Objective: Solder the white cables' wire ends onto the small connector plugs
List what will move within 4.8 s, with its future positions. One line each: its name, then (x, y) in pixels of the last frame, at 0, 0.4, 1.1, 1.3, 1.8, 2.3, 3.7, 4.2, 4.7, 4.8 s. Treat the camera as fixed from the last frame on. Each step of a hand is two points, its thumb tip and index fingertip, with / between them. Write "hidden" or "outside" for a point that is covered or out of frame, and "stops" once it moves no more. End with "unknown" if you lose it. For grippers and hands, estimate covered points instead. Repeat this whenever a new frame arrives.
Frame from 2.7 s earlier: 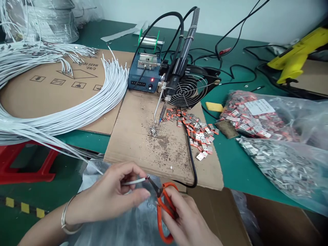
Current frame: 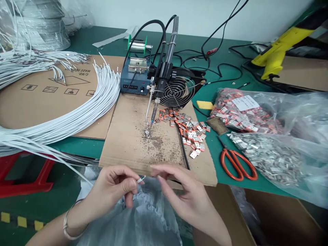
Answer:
white cable: (139, 181) (145, 184) (144, 185) (145, 189) (158, 204) (148, 185) (146, 180) (140, 173) (143, 171) (144, 172)
left hand: (141, 179)/(142, 184) (144, 181)/(146, 186) (149, 186)/(142, 187) (149, 187)/(144, 196) (159, 200)/(151, 209) (153, 189)/(147, 189) (151, 186)/(141, 189) (142, 172)/(136, 177) (146, 172)/(139, 178) (147, 173)/(140, 178)
right hand: (158, 179)/(149, 172) (146, 183)/(147, 186) (147, 191)/(146, 185) (147, 189)/(145, 188) (161, 206)/(159, 204) (170, 178)/(167, 177) (149, 178)/(152, 188) (142, 172)/(143, 170) (147, 173)/(145, 177) (147, 173)/(146, 175)

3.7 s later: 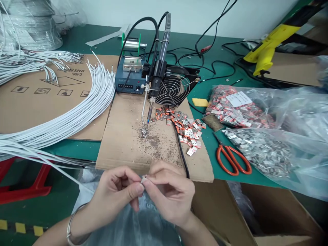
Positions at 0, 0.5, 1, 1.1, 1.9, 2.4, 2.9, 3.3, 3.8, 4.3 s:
white cable: (142, 181) (137, 174) (140, 172) (141, 173) (141, 171) (122, 153) (115, 152) (122, 146) (126, 143) (126, 142)
small orange and silver connector plug: hidden hidden hidden hidden hidden hidden (167, 115) (150, 128) stops
left hand: (148, 187)/(138, 191) (139, 174)/(133, 178) (142, 173)/(136, 179) (143, 173)/(137, 179) (143, 171)/(136, 178) (125, 153)/(119, 159) (135, 137)/(134, 138) (143, 130)/(145, 131) stops
right hand: (146, 179)/(149, 189) (139, 173)/(139, 171) (144, 174)/(142, 178) (144, 173)/(143, 176) (169, 160)/(169, 170) (178, 125)/(176, 125) (170, 119)/(168, 123) (149, 128)/(149, 128) (149, 126)/(150, 128) (149, 125)/(150, 127)

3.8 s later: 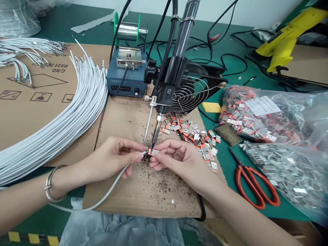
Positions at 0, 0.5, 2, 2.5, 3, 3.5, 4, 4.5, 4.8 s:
white cable: (121, 174) (120, 175) (121, 174) (120, 174) (120, 174) (117, 176) (111, 183) (111, 183) (111, 187)
left hand: (145, 155)/(149, 154) (144, 157)/(147, 155) (145, 156)/(147, 156) (146, 157)/(149, 155) (145, 157)/(147, 155) (145, 157)/(144, 158) (145, 154)/(142, 159) stops

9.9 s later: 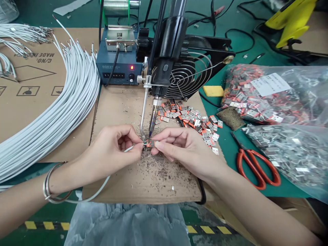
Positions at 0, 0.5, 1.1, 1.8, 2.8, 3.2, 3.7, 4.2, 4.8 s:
white cable: (108, 179) (108, 178) (108, 187) (109, 184) (109, 180) (110, 178) (110, 179) (111, 186) (154, 202)
small orange and silver connector plug: (152, 143) (151, 144) (151, 156) (154, 152) (153, 145) (151, 145) (153, 145) (152, 155) (172, 209)
left hand: (140, 147)/(140, 151) (141, 146)/(139, 151) (145, 155)/(144, 161) (144, 154)/(143, 160) (142, 146)/(142, 150) (141, 145)/(140, 149) (143, 146)/(141, 150) (145, 157)/(142, 162) (154, 204)/(155, 219)
right hand: (152, 144)/(150, 143) (151, 145)/(151, 144) (157, 155)/(145, 152) (152, 156)/(149, 156) (150, 149)/(152, 146) (149, 147)/(152, 146) (151, 148)/(154, 147) (151, 159)/(155, 156) (172, 214)/(174, 203)

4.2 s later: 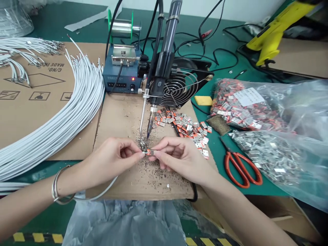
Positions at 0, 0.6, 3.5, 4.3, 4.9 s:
white cable: (114, 180) (152, 192) hidden hidden hidden
small orange and silver connector plug: (151, 153) (167, 194) hidden hidden hidden
white cable: hidden hidden (175, 205) (156, 225) (144, 213)
left hand: (144, 155)/(142, 161) (152, 192)/(153, 207) (172, 225)/(167, 234) (160, 232)/(153, 232) (149, 228)/(144, 222)
right hand: (150, 156)/(153, 155) (166, 197)/(169, 191) (212, 215)/(199, 203) (161, 231)/(165, 229) (149, 217)/(148, 206)

